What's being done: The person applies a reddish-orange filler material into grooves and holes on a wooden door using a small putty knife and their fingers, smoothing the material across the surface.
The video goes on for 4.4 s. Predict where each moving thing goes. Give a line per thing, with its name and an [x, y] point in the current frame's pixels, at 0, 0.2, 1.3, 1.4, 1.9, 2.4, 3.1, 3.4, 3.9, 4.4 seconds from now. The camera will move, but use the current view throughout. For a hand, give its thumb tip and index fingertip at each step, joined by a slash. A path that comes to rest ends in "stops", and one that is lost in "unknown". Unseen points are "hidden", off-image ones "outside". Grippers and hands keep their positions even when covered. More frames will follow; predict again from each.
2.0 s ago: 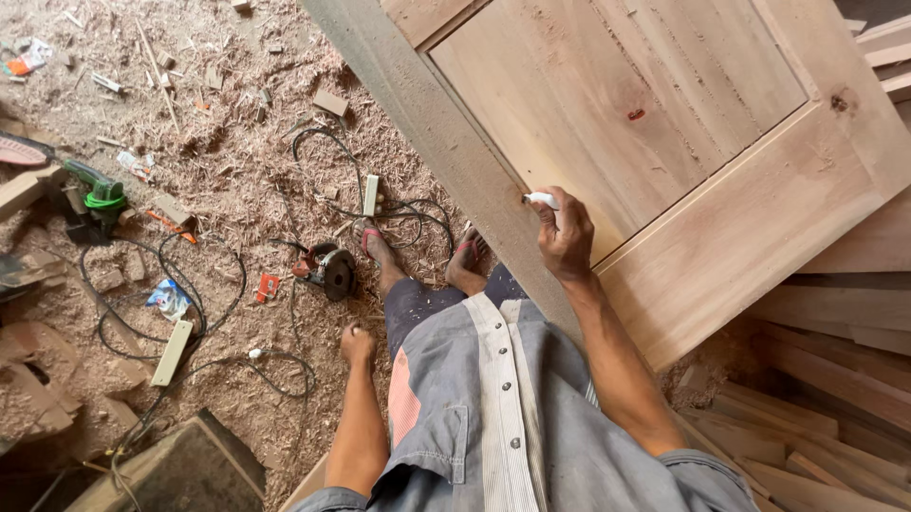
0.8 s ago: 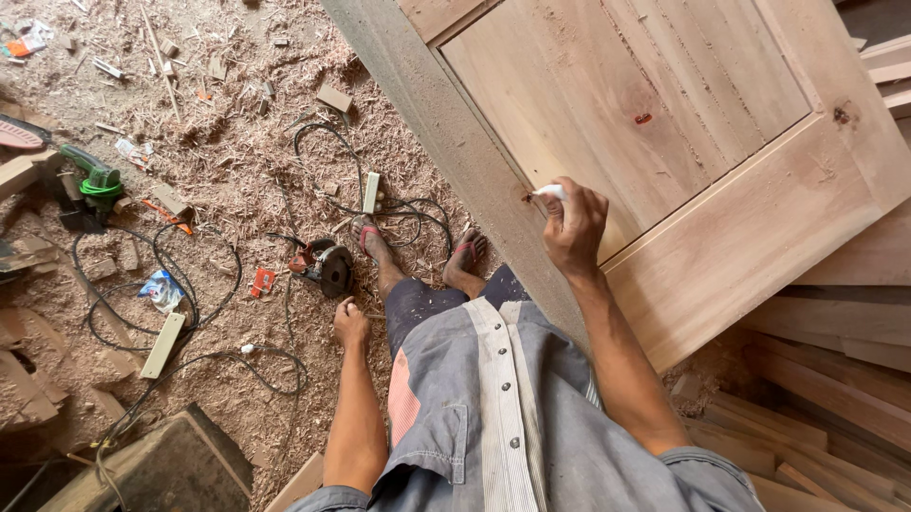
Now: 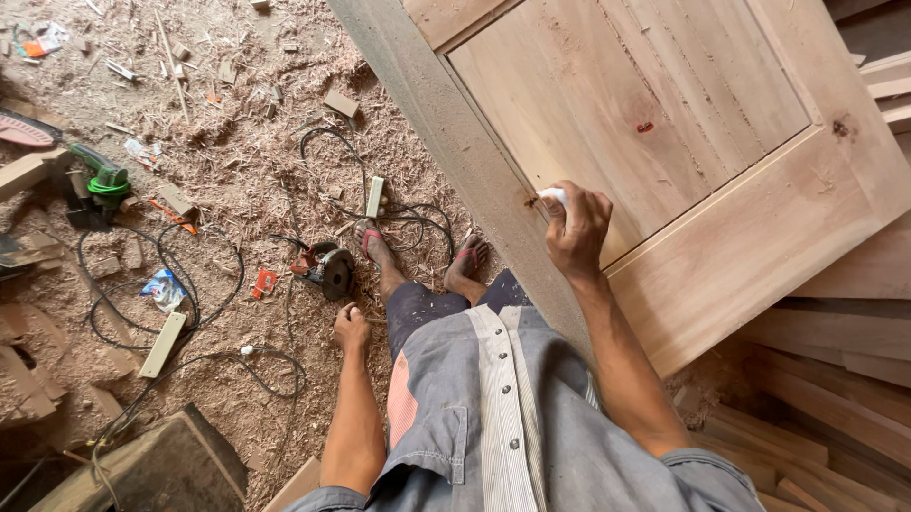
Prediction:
small white glue bottle: [552, 195] [543, 197] [232, 239] [210, 223] hidden hidden hidden hidden hidden hidden
left hand: [354, 306]/[353, 301] [354, 305]/[352, 299] outside outside outside unknown
right hand: [544, 198]/[546, 193] [536, 197]/[539, 190] [210, 253]/[210, 226] [186, 235]/[189, 211] [6, 35]/[24, 20] outside outside outside outside unknown

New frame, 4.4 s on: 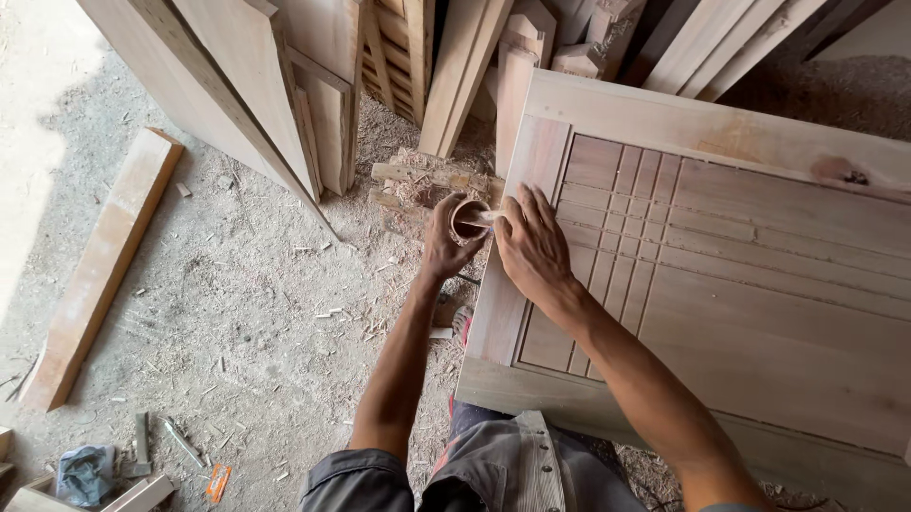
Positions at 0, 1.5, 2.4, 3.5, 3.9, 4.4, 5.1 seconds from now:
small round cup of reddish filler: [471, 220] [607, 307] [642, 322] [595, 263] stops
putty knife with dark handle: hidden hidden [668, 330] [644, 373] [698, 367] [651, 370] [660, 375]
flat wooden stirring stick: [487, 218] [645, 285] [708, 311] [610, 230] stops
left hand: [486, 234]/[458, 192] [660, 329]/[633, 282] [677, 335]/[664, 296] [506, 301]/[481, 288] [619, 377]/[584, 349] [499, 336]/[466, 316] [490, 341]/[438, 329]
right hand: [504, 226]/[505, 210] [666, 323]/[672, 323] [704, 350]/[699, 337] [675, 397]/[668, 375] [717, 386]/[709, 372] [679, 394]/[674, 376] [690, 399]/[665, 373]

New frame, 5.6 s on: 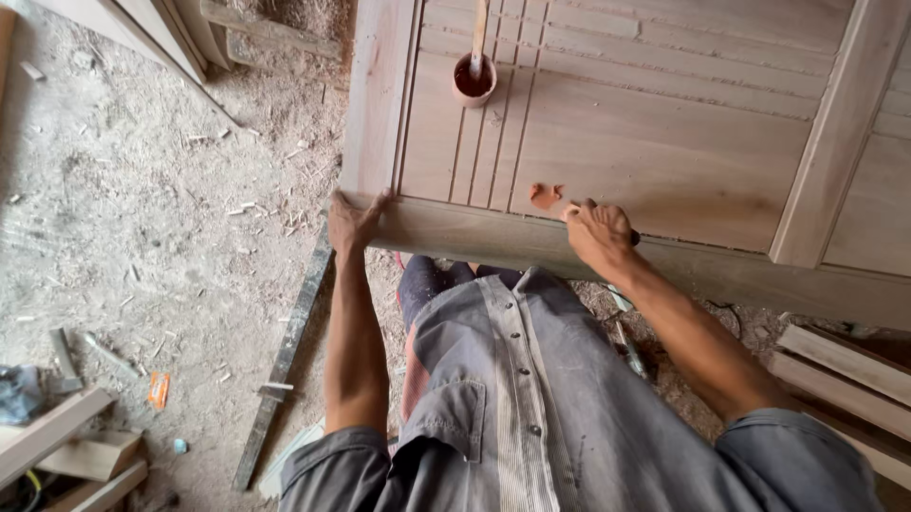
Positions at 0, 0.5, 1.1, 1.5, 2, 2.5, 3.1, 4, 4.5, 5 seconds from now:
putty knife with dark handle: [595, 222] [574, 148] [596, 158] [600, 147] [583, 157] [576, 123] [583, 90] [561, 142] [557, 151] [547, 208]
right hand: [588, 221]/[578, 212] [573, 152]/[567, 129] [583, 160]/[580, 157] [583, 152]/[572, 153] [571, 157]/[557, 143] [566, 128]/[554, 119] [577, 102]/[557, 100] [527, 137]/[512, 133] [542, 150]/[530, 148] [525, 201]/[510, 185]

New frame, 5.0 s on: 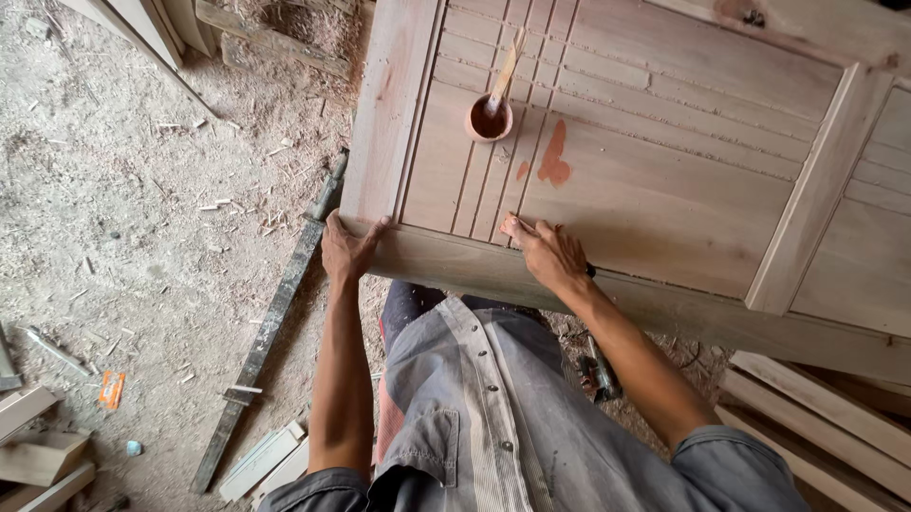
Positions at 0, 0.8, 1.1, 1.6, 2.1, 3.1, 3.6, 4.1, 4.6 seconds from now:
putty knife with dark handle: [547, 246] [520, 253] [520, 256] [545, 257] [540, 246] [674, 164] [698, 116] [577, 120] [574, 129]
left hand: [390, 223]/[336, 213] [392, 223]/[339, 213] [390, 223]/[344, 212] [393, 222]/[342, 214] [392, 223]/[344, 216] [596, 104]/[554, 74] [620, 123]/[609, 87] [466, 181]/[464, 163] [343, 162]/[343, 170]
right hand: [526, 237]/[511, 220] [505, 243]/[494, 230] [503, 242]/[496, 227] [534, 255]/[545, 241] [534, 248]/[537, 232] [689, 150]/[664, 150] [717, 98]/[693, 102] [571, 115]/[583, 90] [576, 119]/[578, 91]

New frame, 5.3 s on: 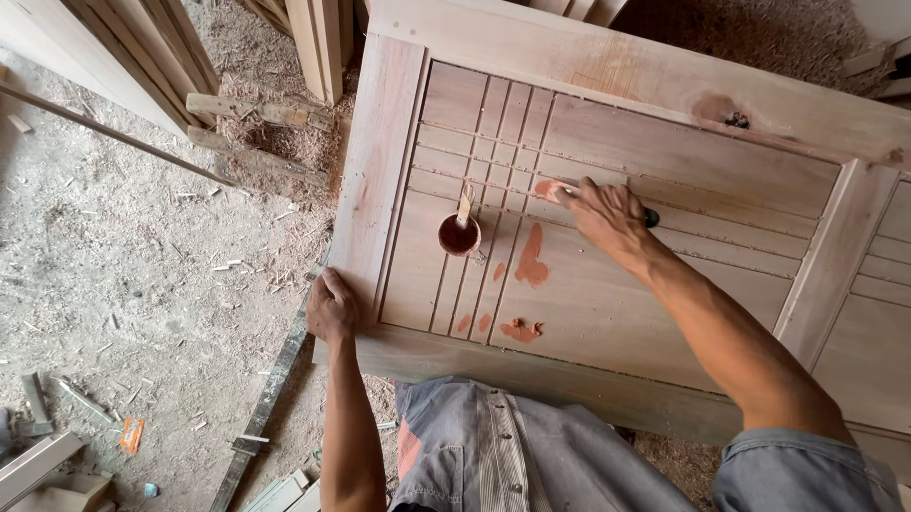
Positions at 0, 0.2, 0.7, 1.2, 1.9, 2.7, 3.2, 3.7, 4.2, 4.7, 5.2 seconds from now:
small round cup of reddish filler: [458, 235] [458, 235] [458, 235] [458, 235] [458, 235] [416, 229] stops
putty knife with dark handle: [596, 202] [621, 204] [619, 206] [581, 225] [566, 221] [540, 182] [541, 124] [533, 117] [557, 118] [583, 121] [577, 144]
flat wooden stirring stick: [464, 206] [464, 206] [464, 206] [464, 206] [464, 206] [419, 202] stops
left hand: [326, 269]/[332, 275] [326, 270]/[333, 279] [328, 267]/[329, 274] [324, 266]/[331, 277] [386, 263]/[354, 247] [439, 248]/[413, 209] [436, 248]/[409, 204] stops
right hand: [586, 199]/[556, 183] [605, 206]/[578, 190] [596, 204]/[591, 200] [568, 221]/[555, 213] [550, 220]/[547, 212] [517, 174]/[520, 184] [528, 122]/[529, 100] [526, 107]/[504, 99] [549, 120]/[541, 102] [564, 115]/[555, 127] [551, 130]/[547, 126]

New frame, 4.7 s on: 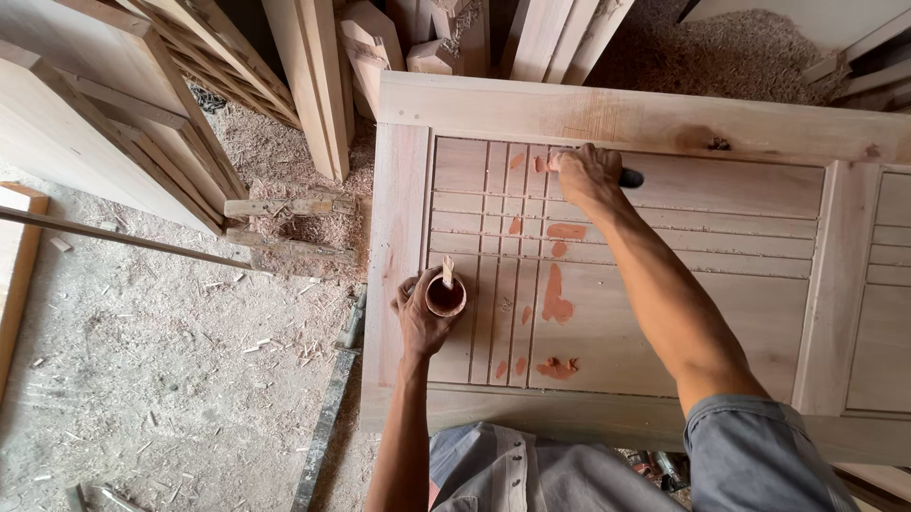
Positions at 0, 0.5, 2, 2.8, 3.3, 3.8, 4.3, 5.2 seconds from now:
small round cup of reddish filler: [444, 296] [447, 295] [446, 292] [440, 291] [490, 314] [489, 344] stops
putty knife with dark handle: [595, 171] [592, 193] [662, 167] [649, 241] [591, 377] [595, 403] [593, 411] [587, 382]
flat wooden stirring stick: [447, 272] [449, 273] [445, 270] [441, 270] [495, 290] [522, 343] stops
left hand: [467, 306]/[439, 268] [470, 305]/[441, 268] [468, 303]/[437, 269] [467, 306]/[431, 271] [506, 320]/[480, 295] [445, 363]/[431, 329] [366, 372]/[375, 367] [364, 365]/[374, 384]
right hand: [575, 167]/[569, 178] [565, 183]/[560, 178] [638, 169]/[610, 173] [635, 246]/[627, 224] [595, 364]/[578, 365] [589, 398]/[586, 380] [582, 400]/[567, 379] [581, 378]/[585, 379]

